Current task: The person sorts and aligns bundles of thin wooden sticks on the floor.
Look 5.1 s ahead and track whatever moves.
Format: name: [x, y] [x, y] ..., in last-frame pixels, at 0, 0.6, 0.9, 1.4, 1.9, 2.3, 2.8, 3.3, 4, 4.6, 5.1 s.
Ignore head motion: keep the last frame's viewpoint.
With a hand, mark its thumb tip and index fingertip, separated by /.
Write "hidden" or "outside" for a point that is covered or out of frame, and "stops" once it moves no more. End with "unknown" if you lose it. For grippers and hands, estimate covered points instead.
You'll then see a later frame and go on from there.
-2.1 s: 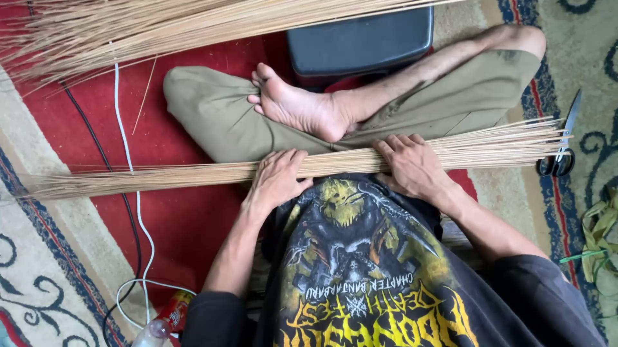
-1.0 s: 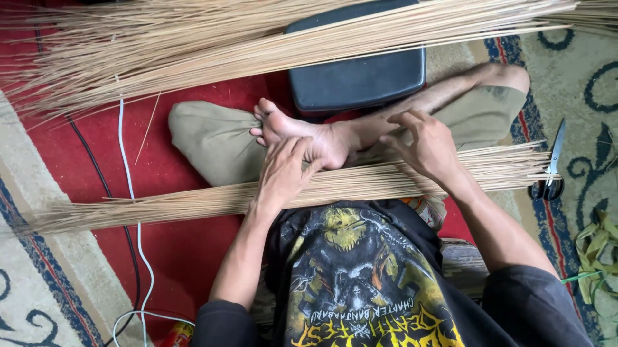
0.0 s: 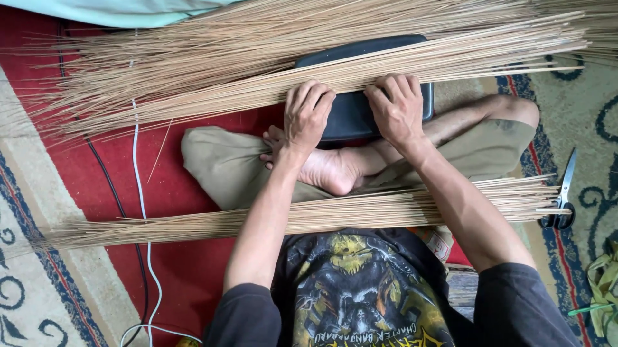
single thin wooden stick: hidden [333, 93] [336, 96] [334, 128] [334, 196] hidden hidden hidden hidden hidden hidden
left hand: [335, 92]/[335, 92] [333, 95]/[333, 90] [331, 98]/[334, 92] [330, 130]/[325, 124] [333, 198]/[329, 194] [336, 217]/[332, 216] [333, 218]/[328, 219] [327, 159]/[320, 155] [323, 107]/[323, 103] stops
right hand: [364, 87]/[368, 91] [365, 93]/[376, 86] [375, 93]/[377, 90] [374, 123]/[381, 124] [377, 198]/[379, 193] [379, 218]/[380, 213] [376, 216]/[377, 211] [380, 164]/[385, 157] [374, 93]/[374, 87] [375, 90]/[371, 85] [382, 91]/[386, 88]

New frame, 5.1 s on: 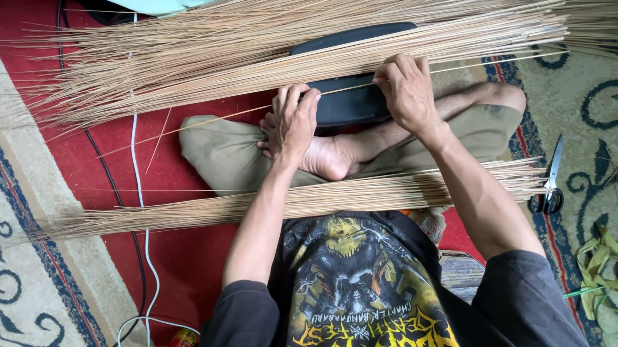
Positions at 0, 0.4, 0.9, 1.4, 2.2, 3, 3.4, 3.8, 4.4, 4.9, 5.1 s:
single thin wooden stick: [330, 93] [332, 93] [327, 93] [323, 103] [316, 129] [311, 123] [312, 121] [319, 119] [312, 118] [306, 122] [306, 121]
left hand: [319, 96]/[318, 94] [320, 97]/[320, 95] [318, 96]/[318, 94] [316, 106]/[317, 102] [310, 132]/[313, 129] [311, 125]/[314, 122] stops
right hand: [376, 78]/[379, 75] [369, 81]/[363, 73] [365, 74]/[367, 69] [382, 102]/[390, 100] [412, 106]/[428, 82] [406, 92]/[412, 82] [436, 85]/[451, 69] [427, 79]/[444, 76] [334, 130]/[343, 92] [392, 108]/[425, 77] [406, 97]/[432, 75]

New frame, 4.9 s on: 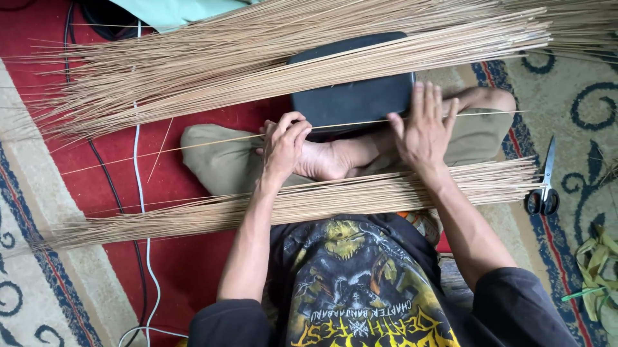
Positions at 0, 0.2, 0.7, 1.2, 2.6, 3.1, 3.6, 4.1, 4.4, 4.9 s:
single thin wooden stick: [304, 128] [304, 127] [317, 128] [312, 128] hidden hidden hidden hidden hidden hidden
left hand: [310, 130]/[311, 127] [311, 128]/[312, 126] [312, 129]/[314, 128] [311, 129]/[313, 128] [315, 190]/[309, 185] [350, 150]/[352, 114] [359, 137]/[352, 97] [288, 125]/[264, 114] [290, 104]/[287, 94] [300, 94]/[302, 93]
right hand: [388, 114]/[419, 84] [401, 103]/[426, 82] [312, 134]/[319, 97] [409, 95]/[435, 80] [380, 180]/[385, 167] [358, 143]/[365, 103] [354, 139]/[358, 91] [400, 125]/[426, 78] [394, 103]/[392, 89] [374, 80]/[378, 82]

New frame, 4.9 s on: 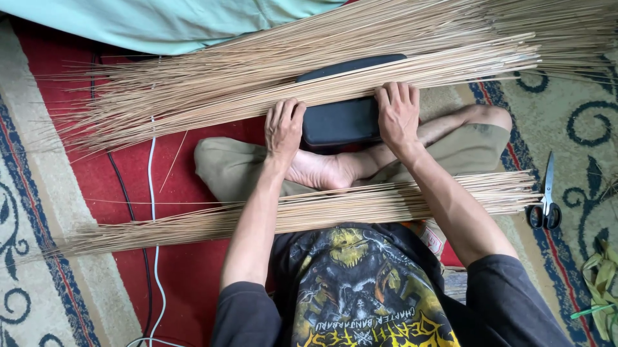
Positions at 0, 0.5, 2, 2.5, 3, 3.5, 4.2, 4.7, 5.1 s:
single thin wooden stick: hidden hidden [310, 93] [310, 93] [310, 93] [310, 93] [310, 96] [310, 101] [307, 124]
left hand: [303, 105]/[304, 105] [301, 120]/[299, 115] [326, 220]/[310, 194] [324, 223]/[319, 203] [324, 224]/[320, 190] [311, 106]/[310, 101] [314, 94]/[311, 92] [314, 100]/[310, 96] [313, 124]/[310, 119]
right hand: [374, 92]/[378, 93] [378, 105]/[382, 107] [369, 215]/[375, 189] [379, 223]/[370, 194] [376, 222]/[368, 187] [366, 113]/[368, 108] [362, 81]/[361, 82] [362, 87]/[364, 88] [368, 113]/[371, 112]

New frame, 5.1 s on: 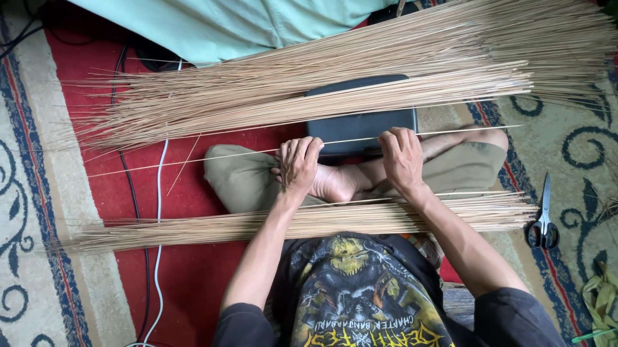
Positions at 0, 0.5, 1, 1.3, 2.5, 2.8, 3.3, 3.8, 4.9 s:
single thin wooden stick: [317, 144] [319, 188] [322, 204] [323, 207] hidden hidden hidden hidden hidden
left hand: [323, 144]/[321, 139] [321, 190]/[318, 186] [320, 221]/[318, 218] [320, 225]/[316, 224] [320, 162]/[317, 158] [332, 128]/[328, 126] [338, 120]/[336, 117] stops
right hand: [377, 136]/[381, 136] [377, 185]/[381, 183] [376, 216]/[382, 213] [375, 221]/[381, 219] [376, 176]/[378, 174] [377, 130]/[382, 126] [373, 114]/[376, 114] [373, 111]/[378, 110] [377, 111]/[381, 109]

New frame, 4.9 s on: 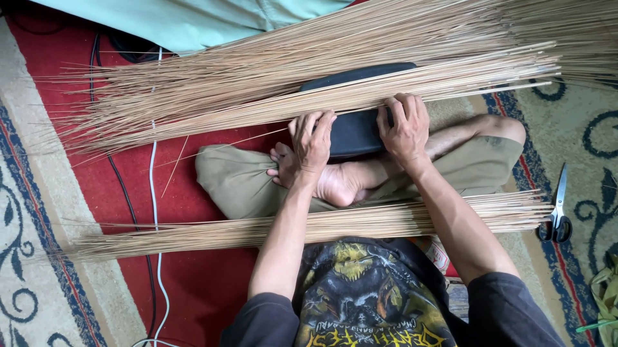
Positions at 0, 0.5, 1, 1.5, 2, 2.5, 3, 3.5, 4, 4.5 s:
single thin wooden stick: [343, 113] [351, 121] [314, 171] [334, 206] hidden hidden hidden hidden hidden hidden
single thin wooden stick: hidden hidden hidden hidden hidden hidden hidden hidden [316, 123] [319, 160]
left hand: [338, 115]/[335, 111] [335, 127]/[336, 123] [311, 172]/[313, 170] [308, 212]/[310, 208] [321, 223]/[322, 221] [321, 220]/[319, 213] [325, 158]/[324, 154] [333, 125]/[333, 122] [331, 122]/[331, 120] [326, 160]/[325, 155]
right hand: [382, 105]/[387, 103] [393, 109]/[396, 107] [394, 162]/[396, 159] [430, 195]/[433, 192] [408, 214]/[413, 210] [407, 214]/[406, 206] [384, 153]/[388, 150] [372, 116]/[374, 117] [370, 116]/[375, 117] [377, 155]/[380, 154]

